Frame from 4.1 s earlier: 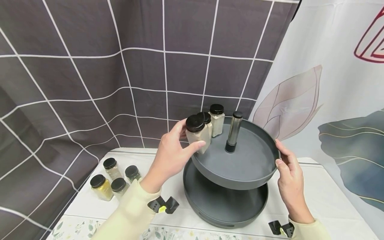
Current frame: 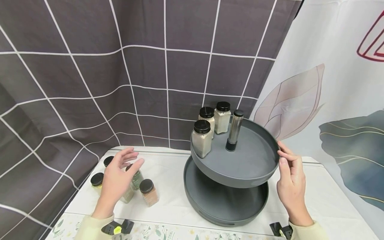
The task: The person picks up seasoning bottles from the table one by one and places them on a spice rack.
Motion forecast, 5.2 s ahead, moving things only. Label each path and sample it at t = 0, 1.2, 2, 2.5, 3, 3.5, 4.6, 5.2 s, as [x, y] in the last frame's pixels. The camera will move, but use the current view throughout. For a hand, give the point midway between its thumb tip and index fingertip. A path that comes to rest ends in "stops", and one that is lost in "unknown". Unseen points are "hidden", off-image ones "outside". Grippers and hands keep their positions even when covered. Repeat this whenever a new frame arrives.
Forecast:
yellow seasoning bottle with black lid: [97, 183] [97, 183] [97, 183] [105, 185] [104, 185] [104, 185] [102, 181] [108, 169]
left hand: [139, 154] [103, 165] [98, 175] [99, 180] [100, 185] [101, 185] [96, 180] [103, 167]

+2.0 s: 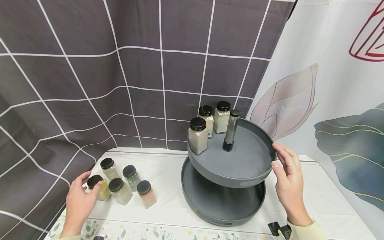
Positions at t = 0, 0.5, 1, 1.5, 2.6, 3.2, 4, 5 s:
yellow seasoning bottle with black lid: [100, 187] [100, 187] [100, 187] [100, 187] [96, 182] [101, 170] [113, 159] [144, 148]
left hand: [95, 177] [95, 182] [97, 187] [98, 187] [93, 182] [99, 168] [113, 158] [145, 147]

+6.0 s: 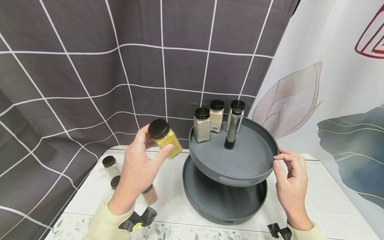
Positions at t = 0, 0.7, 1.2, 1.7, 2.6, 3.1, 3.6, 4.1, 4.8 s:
yellow seasoning bottle with black lid: [165, 139] [177, 131] [182, 128] [191, 126] [199, 132] stops
left hand: [167, 137] [178, 129] [184, 125] [193, 123] [202, 129] [203, 131] [204, 131] [187, 128] [148, 133]

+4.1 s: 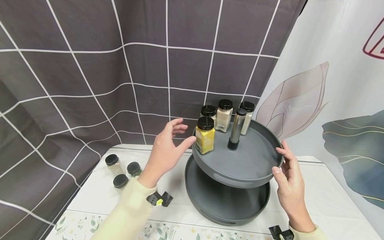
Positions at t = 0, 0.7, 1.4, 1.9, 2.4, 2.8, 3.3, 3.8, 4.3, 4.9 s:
left hand: [191, 128] [152, 133] [122, 140] [112, 145] [111, 152] [113, 156] [115, 163] [116, 165] [114, 165] [113, 159]

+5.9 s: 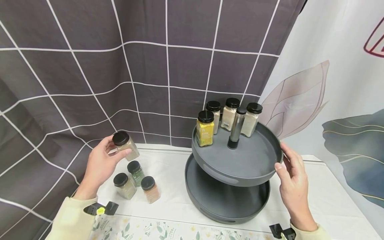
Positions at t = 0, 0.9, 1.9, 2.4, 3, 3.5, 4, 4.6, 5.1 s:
tan seasoning bottle with black lid: [126, 145] [144, 136] [177, 130] [194, 129] [207, 135] [208, 138] [208, 140] [206, 136] [206, 136]
left hand: [126, 144] [145, 136] [180, 129] [199, 127] [212, 132] [212, 136] [212, 137] [203, 131] [184, 133]

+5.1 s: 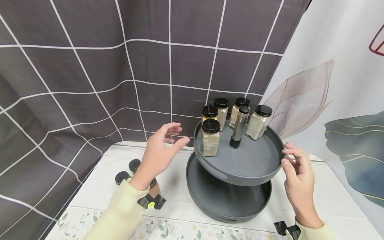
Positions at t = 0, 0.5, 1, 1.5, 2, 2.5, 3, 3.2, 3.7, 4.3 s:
grey-green seasoning bottle with black lid: [122, 178] [122, 178] [122, 178] [122, 178] [122, 178] [122, 178] [131, 182] stops
left hand: [186, 132] [166, 135] [146, 140] [132, 151] [123, 166] [123, 176] [125, 181] stops

